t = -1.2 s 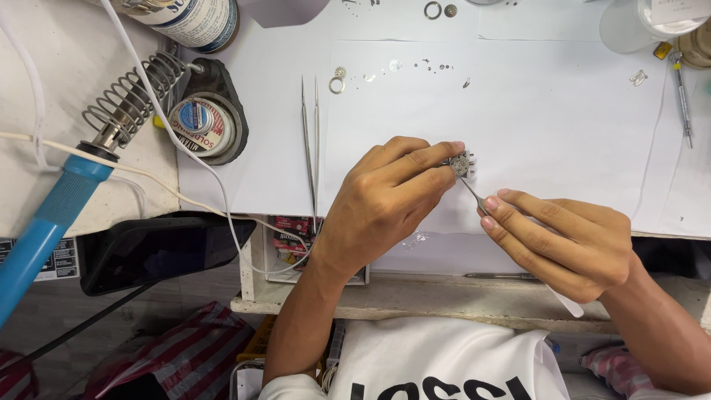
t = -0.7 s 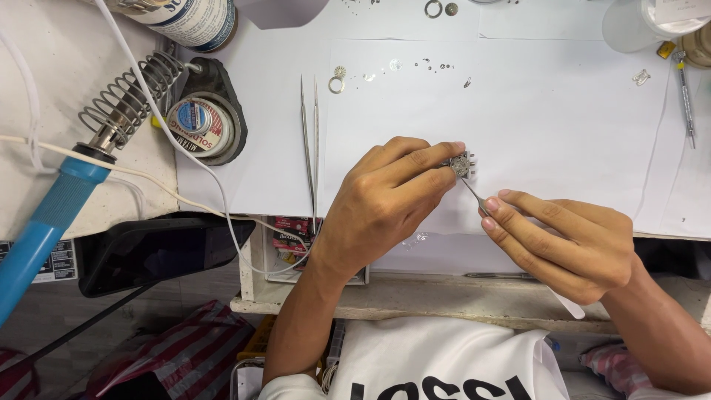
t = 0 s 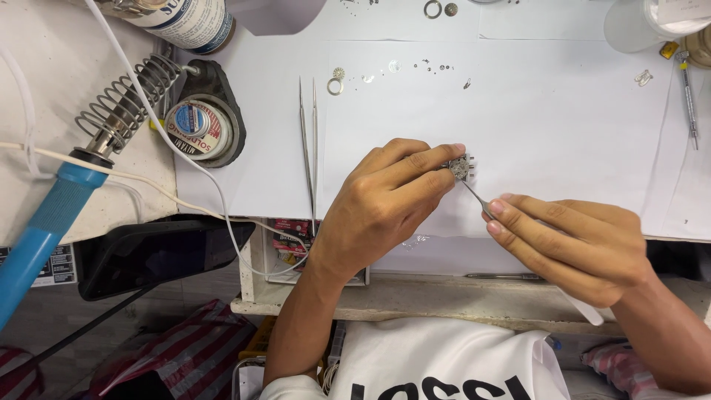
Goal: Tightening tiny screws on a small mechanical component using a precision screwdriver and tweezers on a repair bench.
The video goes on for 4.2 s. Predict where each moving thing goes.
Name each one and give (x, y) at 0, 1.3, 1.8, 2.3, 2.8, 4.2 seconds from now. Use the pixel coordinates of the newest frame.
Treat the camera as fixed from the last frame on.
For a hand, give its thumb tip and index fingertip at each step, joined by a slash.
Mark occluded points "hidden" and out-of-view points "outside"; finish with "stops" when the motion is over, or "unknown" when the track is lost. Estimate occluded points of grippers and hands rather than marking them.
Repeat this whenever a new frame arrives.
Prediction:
steel tweezers: (531, 251) (537, 245) (539, 245) (569, 248) (536, 256) (535, 255)
right hand: (511, 214)/(500, 227) (509, 213)/(498, 220) (514, 219)/(501, 222) (523, 217)/(533, 213) (491, 210)/(507, 216) (490, 211)/(504, 216)

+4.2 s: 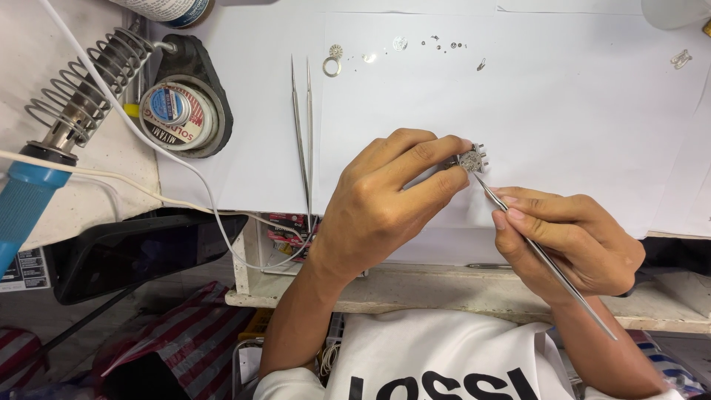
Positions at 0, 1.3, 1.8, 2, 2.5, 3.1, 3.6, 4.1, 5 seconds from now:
steel tweezers: (545, 257) (545, 256) (543, 257) (543, 257) (543, 257) (622, 249) (598, 194) (583, 195) (577, 194)
right hand: (498, 207)/(514, 214) (495, 207)/(515, 212) (494, 208)/(514, 213) (496, 208)/(514, 212) (494, 208)/(511, 213) (562, 231)/(608, 226) (532, 188)/(536, 172) (520, 188)/(525, 176) (517, 192)/(526, 172)

